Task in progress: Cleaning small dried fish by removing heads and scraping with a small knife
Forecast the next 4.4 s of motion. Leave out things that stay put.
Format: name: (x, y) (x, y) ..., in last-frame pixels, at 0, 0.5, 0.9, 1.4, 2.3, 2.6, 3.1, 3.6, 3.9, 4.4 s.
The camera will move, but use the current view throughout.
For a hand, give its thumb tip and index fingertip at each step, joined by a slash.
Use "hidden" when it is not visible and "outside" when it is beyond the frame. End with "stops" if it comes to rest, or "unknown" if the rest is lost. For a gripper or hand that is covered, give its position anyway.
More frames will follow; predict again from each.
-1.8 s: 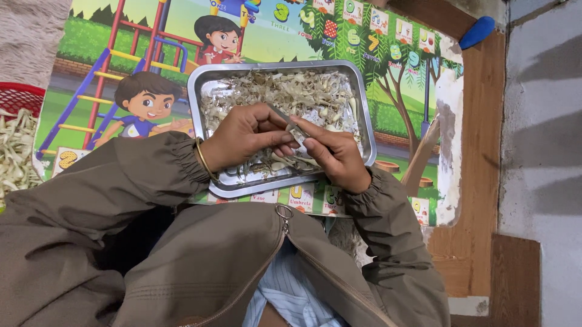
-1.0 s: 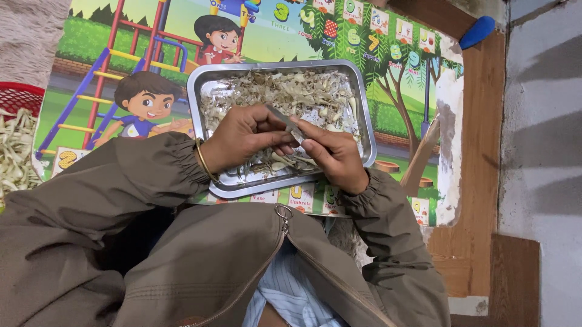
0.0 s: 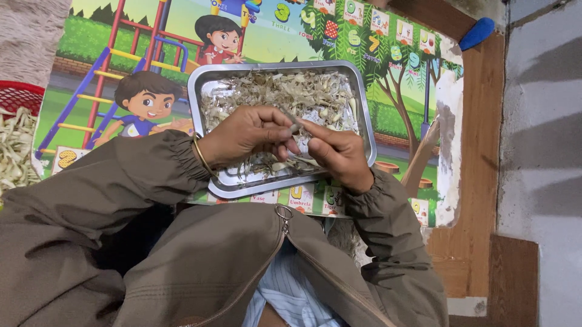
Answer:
small knife with yellow handle: (300, 127) (301, 139) (301, 136) (300, 136) (308, 137) (301, 139) (310, 131) (301, 141) (314, 104) (315, 103)
small pale bulb with curved stem: (294, 129) (295, 133) (293, 133) (292, 135) (293, 135) (292, 138) (292, 131) (290, 142) (293, 114) (282, 110)
left hand: (289, 137)/(296, 133) (293, 140)/(294, 137) (291, 141)/(291, 135) (291, 142)/(292, 137) (288, 141)/(291, 137) (288, 144)/(289, 141) (287, 133)/(294, 133) (286, 146)/(289, 149) (282, 124)/(295, 118) (281, 115)/(295, 100)
right hand: (313, 141)/(303, 122) (313, 150)/(298, 124) (314, 150)/(296, 126) (314, 152)/(297, 130) (318, 149)/(298, 127) (314, 151)/(299, 133) (319, 145)/(305, 116) (315, 154)/(299, 137) (325, 115)/(307, 122) (324, 116)/(307, 100)

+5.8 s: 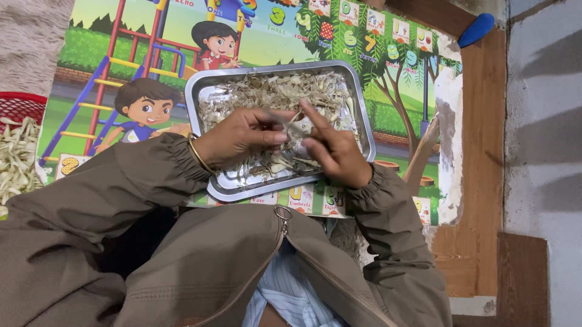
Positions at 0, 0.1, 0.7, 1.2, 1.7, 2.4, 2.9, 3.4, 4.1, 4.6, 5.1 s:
small knife with yellow handle: (295, 129) (320, 115) (296, 131) (301, 129) (304, 120) (329, 112) (259, 136) (178, 163) (177, 160) (184, 161) (192, 175)
small pale bulb with curved stem: (287, 128) (288, 127) (290, 132) (284, 133) (287, 131) (284, 118) (184, 142) hidden hidden hidden hidden
left hand: (282, 140)/(295, 118) (284, 139)/(296, 116) (283, 138)/(292, 113) (279, 138)/(295, 121) (281, 138)/(294, 125) (281, 132)/(289, 114) (186, 149)/(187, 130) (164, 168)/(165, 164) (173, 172)/(170, 165) (72, 138)/(70, 126) unknown
right hand: (307, 141)/(304, 104) (324, 128)/(319, 94) (306, 142)/(299, 108) (311, 140)/(307, 104) (315, 135)/(303, 109) (335, 125)/(325, 103) (298, 174)/(299, 146) (218, 195)/(188, 163) (214, 188)/(188, 161) (224, 191)/(192, 164) (227, 195)/(207, 176)

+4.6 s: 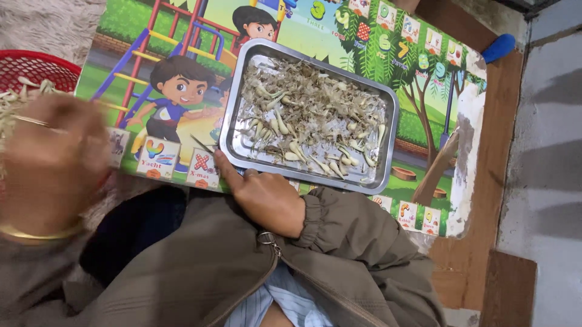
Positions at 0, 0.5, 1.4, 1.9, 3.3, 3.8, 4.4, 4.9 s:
small knife with yellow handle: (210, 151) (221, 166) (397, 102) (363, 108) (356, 119) (360, 112) (337, 129) (347, 125)
small pale bulb with stem: hidden hidden hidden hidden (333, 127) (343, 116) (331, 118) (331, 122)
right hand: (245, 185)/(218, 154) (251, 189)/(236, 169) (398, 108)/(378, 100) (366, 123)/(360, 95) (346, 127)/(344, 130) (351, 124)/(343, 123) (351, 135)/(339, 107) (355, 134)/(340, 109)

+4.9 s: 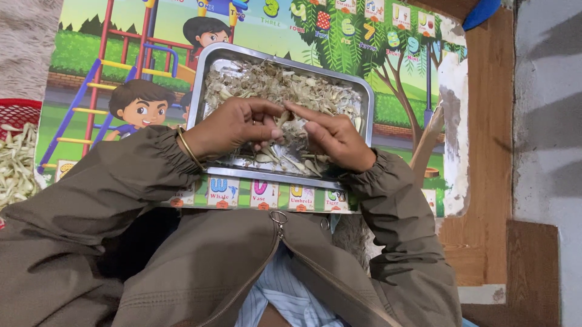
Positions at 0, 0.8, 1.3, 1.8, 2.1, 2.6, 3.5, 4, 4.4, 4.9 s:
small knife with yellow handle: (296, 119) (297, 120) (297, 118) (287, 127) (309, 115) (286, 128) (288, 124) (297, 118) (302, 114) (304, 88)
right hand: (306, 127)/(286, 103) (306, 129)/(290, 103) (305, 130)/(289, 101) (300, 134)/(293, 90) (314, 117)/(301, 93) (302, 134)/(290, 98) (300, 136)/(289, 100) (303, 132)/(288, 98) (311, 124)/(296, 97) (315, 113)/(304, 85)

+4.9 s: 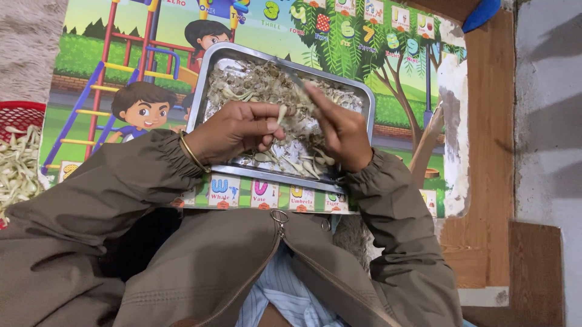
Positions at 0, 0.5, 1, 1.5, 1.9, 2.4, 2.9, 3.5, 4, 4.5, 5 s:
small knife with yellow handle: (305, 90) (290, 113) (291, 121) (288, 124) (291, 126) (291, 123) (293, 121) (289, 117) (297, 118) (317, 82) (289, 124)
right hand: (315, 115)/(305, 88) (305, 131)/(290, 105) (305, 135)/(293, 108) (300, 136)/(289, 103) (305, 132)/(299, 95) (302, 138)/(290, 107) (304, 135)/(289, 104) (304, 134)/(290, 107) (310, 128)/(293, 110) (327, 106)/(322, 81) (305, 135)/(297, 97)

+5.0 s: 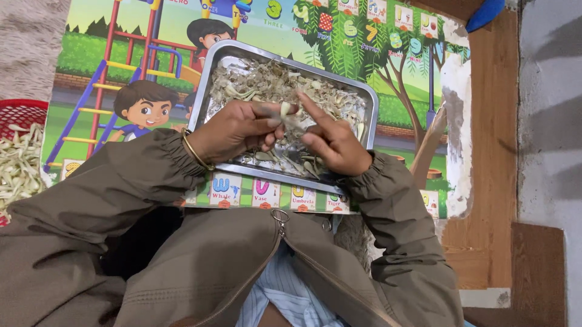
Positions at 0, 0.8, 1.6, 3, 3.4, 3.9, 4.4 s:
small knife with yellow handle: (291, 124) (300, 119) (292, 122) (301, 119) (292, 115) (302, 117) (298, 110)

